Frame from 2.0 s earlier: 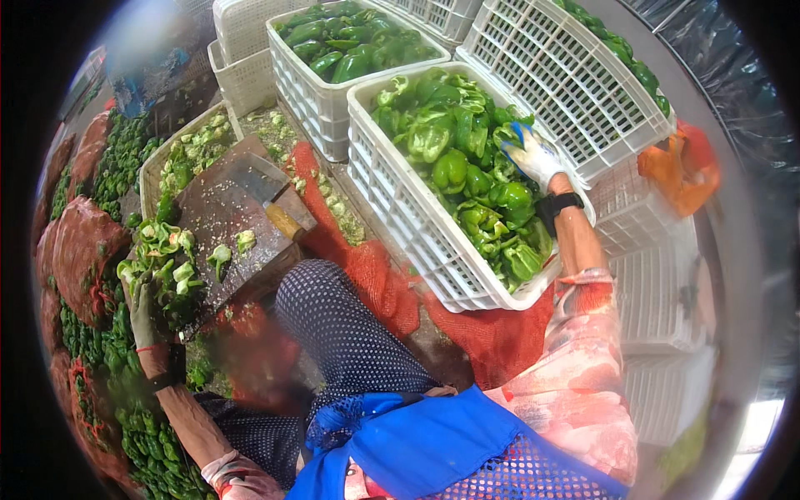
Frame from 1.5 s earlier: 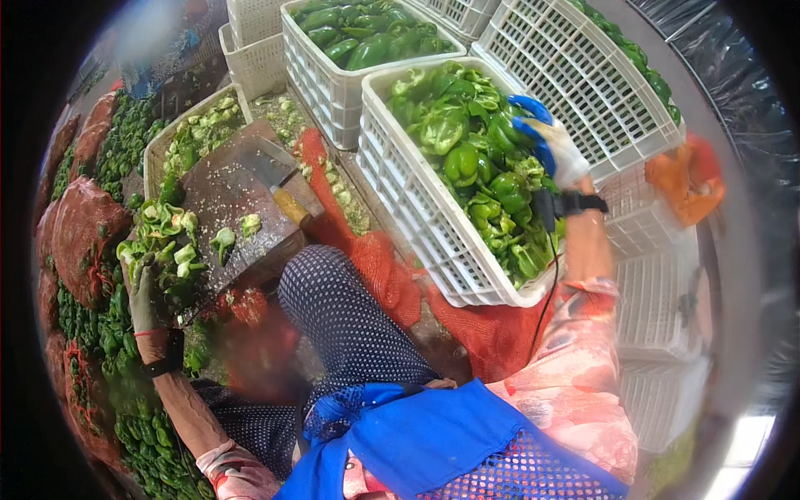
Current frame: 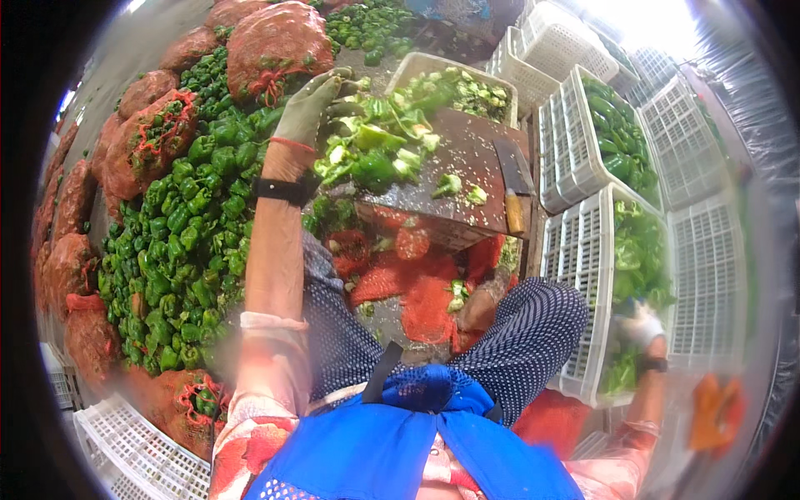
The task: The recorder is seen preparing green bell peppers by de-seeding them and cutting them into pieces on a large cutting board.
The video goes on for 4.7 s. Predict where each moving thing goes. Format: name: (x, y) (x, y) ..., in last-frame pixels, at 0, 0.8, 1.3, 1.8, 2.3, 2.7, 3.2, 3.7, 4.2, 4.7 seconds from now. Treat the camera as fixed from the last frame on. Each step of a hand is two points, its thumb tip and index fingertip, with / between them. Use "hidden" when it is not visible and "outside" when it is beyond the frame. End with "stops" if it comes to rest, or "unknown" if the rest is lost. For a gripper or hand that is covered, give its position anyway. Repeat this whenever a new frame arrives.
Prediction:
green pepper half with yellowish core: (375, 137) (375, 137) (382, 137) (391, 139) (394, 140) (394, 149) (402, 157) (387, 145) (403, 131) (131, 208)
left hand: (337, 78)/(347, 73) (294, 95)/(308, 87) (334, 89)/(348, 84) (355, 93)/(383, 91) (411, 127)/(401, 93) (390, 113)/(404, 86) (406, 133)/(414, 105) (381, 106)/(392, 95) (395, 131)/(400, 120) (125, 261)/(121, 228)
right hand: (618, 311)/(636, 286) (436, 166)/(439, 144) (429, 129)/(436, 135) (409, 110)/(412, 90) (405, 152)/(410, 117) (453, 123)/(438, 104) (409, 152)/(415, 146) (441, 144)/(436, 99) (430, 115)/(419, 105) (417, 106)/(404, 100)

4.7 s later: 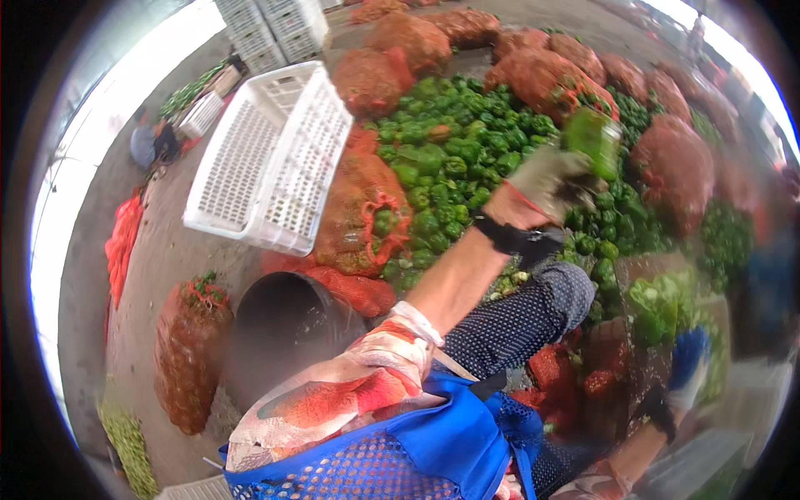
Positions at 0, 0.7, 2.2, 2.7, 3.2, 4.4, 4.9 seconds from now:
left hand: (585, 161)/(597, 147) (721, 139)/(754, 173) (682, 357)/(694, 344) (686, 342)/(698, 331) (686, 342)/(696, 335) (705, 293)/(708, 293) (703, 271)/(706, 274)
right hand: (701, 338)/(700, 325) (705, 392)/(705, 386) (699, 369)/(699, 359) (688, 361)/(704, 357) (700, 356)/(700, 352) outside (708, 356)/(708, 356)

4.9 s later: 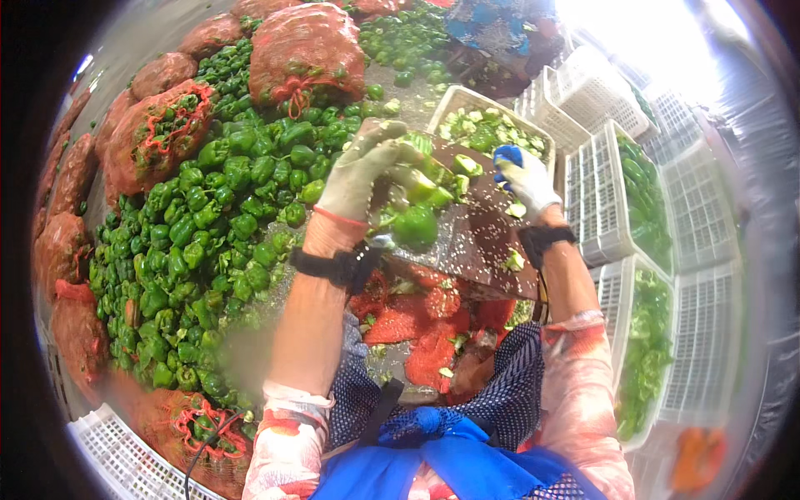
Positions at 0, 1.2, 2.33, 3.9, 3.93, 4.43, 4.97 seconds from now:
lobed green pepper half: (425, 191) (490, 194) (489, 202) (484, 208) (484, 208) (491, 202) (500, 198)
left hand: (394, 139)/(404, 126) (474, 192)/(481, 192) (464, 189)/(464, 207) (463, 196)/(457, 202) (464, 200)/(457, 204) (463, 191)/(468, 194) (476, 198)/(478, 186)
right hand: (499, 157)/(499, 153) (490, 200)/(485, 184) (490, 212)/(480, 184) (485, 209)/(472, 191) (485, 209)/(473, 190) (494, 198)/(485, 178) (519, 189)/(493, 177)

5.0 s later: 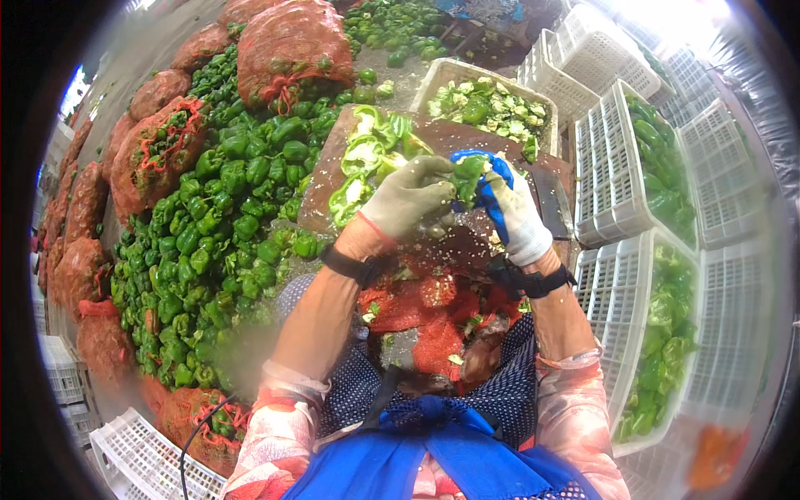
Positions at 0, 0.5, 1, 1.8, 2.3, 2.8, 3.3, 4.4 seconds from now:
lobed green pepper half: (470, 177) (550, 207) hidden hidden hidden hidden hidden hidden
green pepper half with brownish core: hidden hidden hidden (429, 140) (425, 161) (447, 178) (439, 187) hidden
left hand: (448, 180)/(454, 165) (428, 164)/(438, 159) (368, 137)/(380, 131) (352, 123)/(369, 119) (413, 156)/(411, 130) (444, 182)/(442, 147) (423, 169)/(430, 146) (366, 214)/(362, 185)
right hand: (495, 165)/(470, 153) (540, 209)/(486, 187) (693, 249)/(691, 226) (432, 144)/(435, 129) (458, 181)/(463, 139) (462, 175)/(455, 179) (486, 162)/(476, 197) (386, 247)/(375, 229)

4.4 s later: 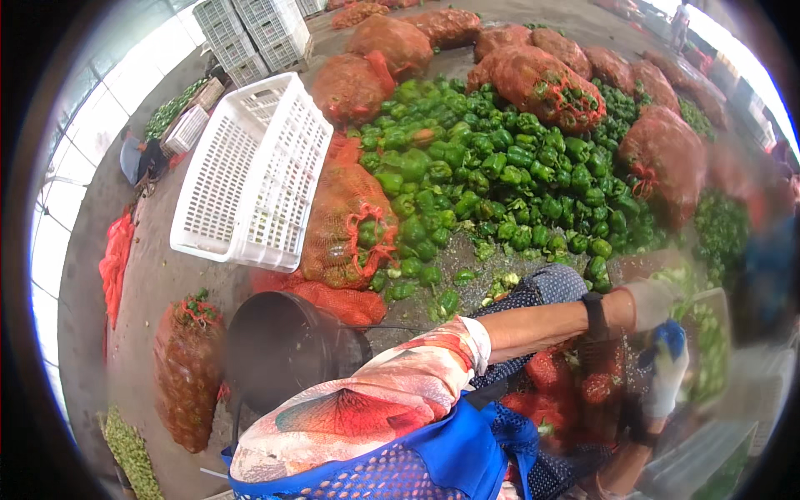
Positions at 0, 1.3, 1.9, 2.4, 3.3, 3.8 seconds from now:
light green pepper half: (677, 326) (677, 326) (677, 317) (707, 331) (707, 342) (709, 347)
left hand: (665, 316)/(675, 304) (723, 234)/(732, 226) (688, 288)/(695, 288) (704, 311)/(707, 317) (692, 347)/(710, 329) (693, 351)/(709, 341)
right hand: (659, 339)/(662, 327) (684, 361)/(685, 357) (662, 332)/(677, 330) (679, 357)/(707, 345) (696, 354)/(705, 342) (697, 359)/(701, 345)

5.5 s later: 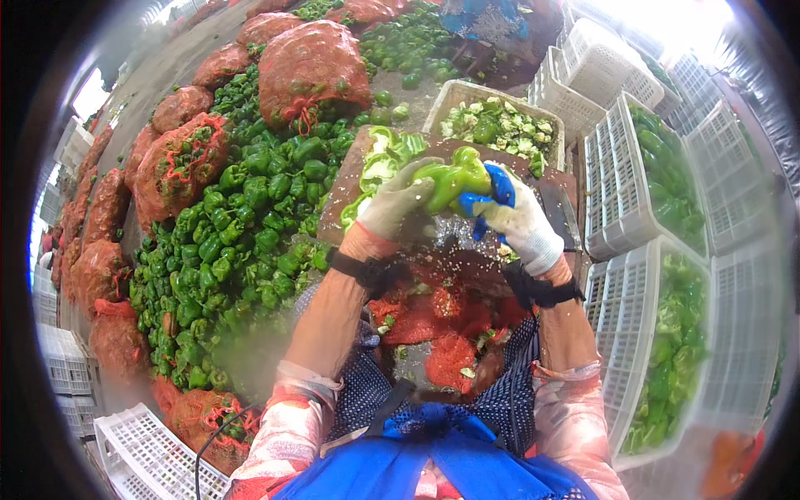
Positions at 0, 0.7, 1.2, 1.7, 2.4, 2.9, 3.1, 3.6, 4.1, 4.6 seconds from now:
light green pepper half: (451, 181) (90, 387) hidden hidden hidden hidden hidden hidden hidden hidden
dark green bell pepper with stem: (408, 230) (408, 230) (408, 230) (412, 210) (470, 182) (483, 171) (483, 179) (479, 198) (472, 183) (459, 201)
left hand: (428, 178)/(439, 159) (93, 407)/(82, 398) (141, 282)/(138, 263) (360, 146)/(367, 131) (455, 199)/(447, 164) (453, 190)/(451, 159) (458, 190)/(457, 164) (465, 198)/(462, 179) (451, 184)/(451, 167) (434, 185)/(441, 168)
right hand: (465, 199)/(462, 172) (472, 169)/(462, 165) (459, 196)/(455, 186) (412, 223)/(419, 181) (456, 188)/(479, 154) (457, 180)/(493, 145) (465, 186)/(498, 155) (482, 187)/(497, 160) (461, 202)/(479, 163) (472, 185)/(464, 170)

